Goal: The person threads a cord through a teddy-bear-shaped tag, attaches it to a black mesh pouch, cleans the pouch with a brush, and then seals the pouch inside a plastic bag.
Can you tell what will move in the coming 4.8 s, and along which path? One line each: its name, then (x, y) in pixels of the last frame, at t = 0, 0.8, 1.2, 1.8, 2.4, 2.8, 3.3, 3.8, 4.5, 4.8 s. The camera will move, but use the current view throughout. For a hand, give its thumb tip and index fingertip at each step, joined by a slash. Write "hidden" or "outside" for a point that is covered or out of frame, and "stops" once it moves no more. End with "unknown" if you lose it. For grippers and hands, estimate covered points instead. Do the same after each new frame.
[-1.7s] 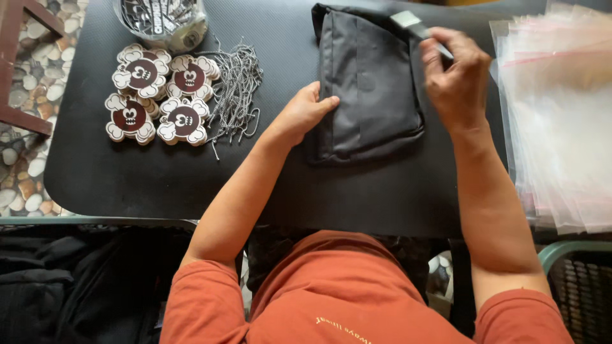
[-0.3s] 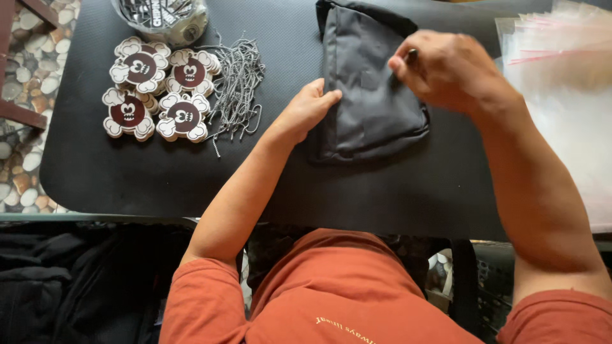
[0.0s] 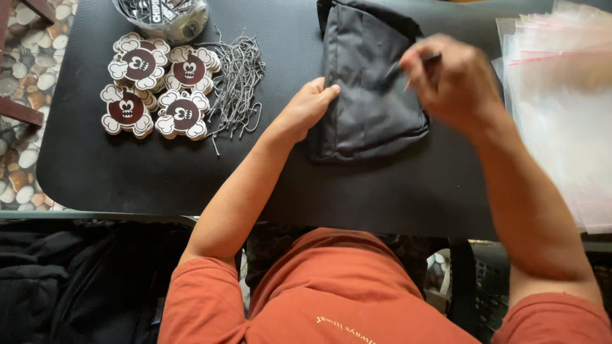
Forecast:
black mesh pouch: (373, 82) (371, 86) (370, 83) (382, 63) (408, 107) (396, 101) (396, 94) stops
black makeup brush: (413, 65) (369, 33) (403, 82) (486, 49) (527, 49) (432, 38) (426, 57) (479, 69) (448, 97) (465, 58)
left hand: (338, 86)/(343, 90) (338, 87)/(339, 92) (334, 84)/(331, 84) (362, 60)/(365, 41) (374, 85)/(373, 82) (334, 55)/(339, 56) (360, 73)/(353, 46) (359, 80)/(373, 57) (365, 86)/(374, 57) (365, 86)/(370, 49)
right hand: (408, 58)/(410, 61) (384, 35)/(376, 31) (417, 54)/(400, 77) (517, 58)/(502, 51) (563, 61)/(541, 55) (448, 50)/(447, 32) (447, 44)/(431, 51) (509, 46)/(490, 61) (456, 87)/(448, 96) (487, 40)/(472, 62)

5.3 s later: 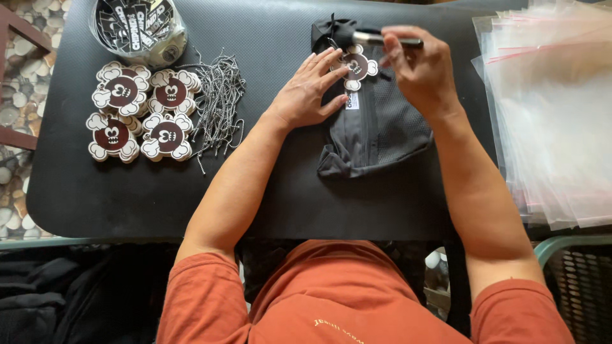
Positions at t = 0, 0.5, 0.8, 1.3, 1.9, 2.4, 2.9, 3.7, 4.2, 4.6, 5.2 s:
black makeup brush: (378, 39) (402, 67) (437, 86) (475, 75) (416, 34) (427, 104) (488, 93) (450, 33) (426, 94) (477, 93) (490, 86)
left hand: (347, 100)/(350, 68) (345, 102)/(345, 61) (343, 100)/(347, 69) (346, 100)/(347, 70) (345, 102)/(348, 70) (338, 97)/(346, 68) (341, 100)/(345, 69) (341, 99)/(347, 69) (336, 97)/(347, 71) (345, 100)/(347, 69) (393, 175)/(376, 150)
right hand: (384, 38)/(383, 32) (424, 52)/(414, 59) (441, 68)/(429, 84) (471, 76)/(470, 67) (401, 54)/(403, 31) (425, 103)/(413, 112) (499, 89)/(478, 103) (424, 51)/(432, 32) (425, 98)/(417, 101) (469, 106)/(470, 92) (484, 128)/(497, 137)

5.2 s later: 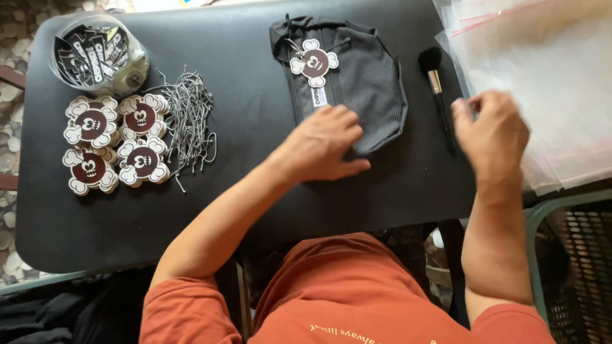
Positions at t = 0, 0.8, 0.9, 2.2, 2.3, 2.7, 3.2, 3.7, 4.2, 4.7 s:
black mesh pouch: (346, 91) (363, 128) (364, 126) (361, 136) (361, 136) (362, 136) (360, 140) (377, 166) (385, 176) (381, 172)
clear plastic zip bag: hidden (554, 91) (551, 74) (320, 45) (319, 44) (306, 32) (307, 31) (317, 36) (323, 42) (328, 39)
left hand: (369, 166)/(348, 143) (392, 211)/(379, 194) (399, 187)/(381, 174) (326, 100)/(320, 85) (322, 91)/(316, 92) (301, 66)/(302, 72) (306, 60)/(301, 64) (327, 61)/(322, 66) (328, 74)/(325, 74) (342, 76)/(333, 76)
right hand: (458, 102)/(474, 110) (524, 53)/(529, 61) (508, 44)/(509, 44) (387, 77)/(394, 69) (387, 75)/(391, 68) (392, 73)/(395, 62) (387, 93)/(401, 74) (430, 141)/(444, 113) (443, 163)/(460, 139) (436, 161)/(450, 136)

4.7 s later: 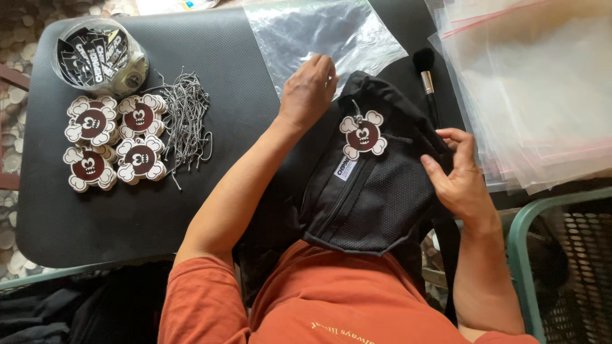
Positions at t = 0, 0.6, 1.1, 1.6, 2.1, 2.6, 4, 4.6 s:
black mesh pouch: (373, 170) (359, 158) (346, 145) (343, 120) (339, 126) (339, 88) (335, 94) (333, 78)
clear plastic zip bag: (321, 40) (332, 45) (328, 48) (317, 50) (320, 54) (322, 55) (329, 76) (332, 77)
left hand: (336, 76)/(327, 76) (340, 85)/(336, 89) (324, 102)/(329, 97) (317, 106)/(324, 104) (363, 81)/(375, 74) (362, 82)/(377, 71) (292, 149)/(287, 156) (301, 152)/(304, 136)
right hand: (427, 159)/(441, 134) (407, 111)/(416, 98) (353, 229)/(342, 192) (357, 184)/(338, 182) (359, 187)/(336, 197) (370, 139)/(358, 132) (331, 172)/(343, 157) (329, 145)/(334, 116)

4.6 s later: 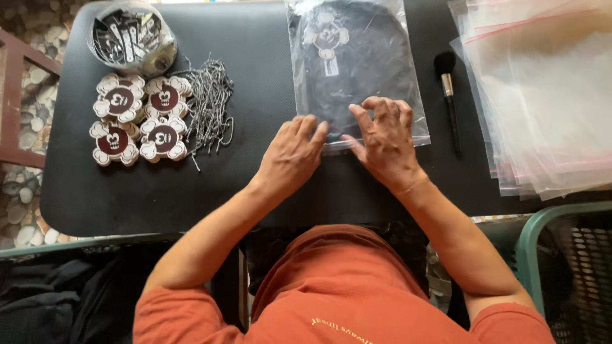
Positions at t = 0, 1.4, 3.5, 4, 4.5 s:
clear plastic zip bag: (356, 71) (351, 77) (353, 69) (347, 70) (344, 65)
left hand: (319, 142)/(324, 127) (317, 148)/(328, 142) (278, 181)/(277, 185) (319, 144)/(315, 150) (341, 140)/(342, 141)
right hand: (346, 138)/(354, 109) (424, 142)/(417, 130) (150, 42)/(153, 28) unknown

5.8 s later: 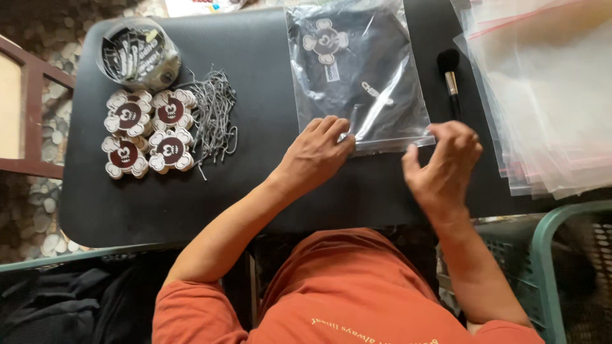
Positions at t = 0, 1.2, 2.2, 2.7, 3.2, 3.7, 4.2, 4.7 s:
left hand: (349, 141)/(352, 139) (404, 141)/(401, 139) (402, 160)/(392, 148) (384, 147)/(388, 139) (379, 149)/(377, 152) stops
right hand: (415, 149)/(428, 129) (433, 136)/(434, 125) (434, 143)/(429, 133) (433, 149)/(425, 139) (433, 150)/(426, 139) (427, 154)/(415, 142) stops

